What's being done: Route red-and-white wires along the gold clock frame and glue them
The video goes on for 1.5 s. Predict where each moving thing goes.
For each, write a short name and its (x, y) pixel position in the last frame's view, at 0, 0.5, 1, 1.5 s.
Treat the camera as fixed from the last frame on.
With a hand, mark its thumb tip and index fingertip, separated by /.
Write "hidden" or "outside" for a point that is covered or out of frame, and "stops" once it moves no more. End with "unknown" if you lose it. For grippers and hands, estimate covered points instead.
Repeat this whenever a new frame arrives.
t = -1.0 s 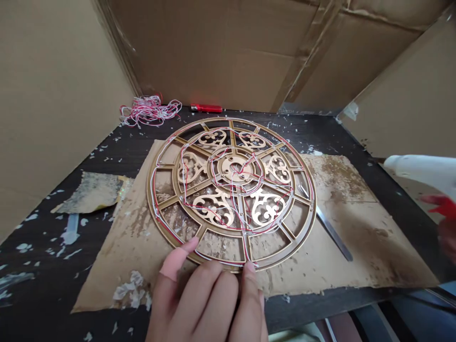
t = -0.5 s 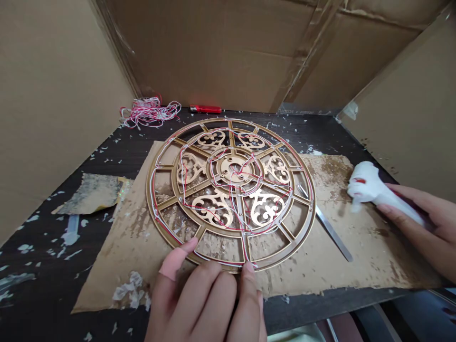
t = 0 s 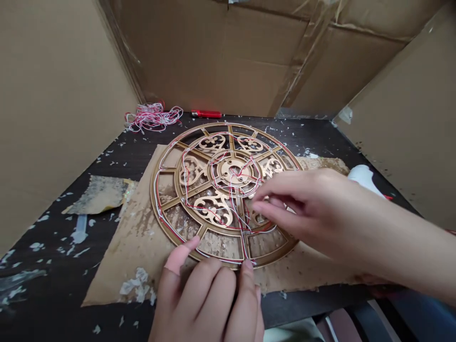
left hand: (240, 284)/(251, 275) (238, 282)/(250, 275) (239, 274)/(250, 278) (238, 275)/(249, 280)
right hand: (254, 207)/(257, 213) (229, 209)/(237, 208) (236, 206)/(236, 215) (236, 205)/(234, 216)

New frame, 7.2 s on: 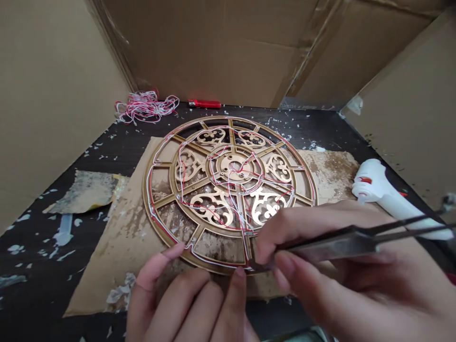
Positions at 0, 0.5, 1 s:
metal tweezers: (349, 244) (318, 246) (336, 286)
left hand: (221, 290)/(244, 279) (234, 281)/(241, 280) (229, 286)/(247, 285)
right hand: (266, 281)/(273, 264) (274, 251)/(260, 271) (292, 278)/(276, 294)

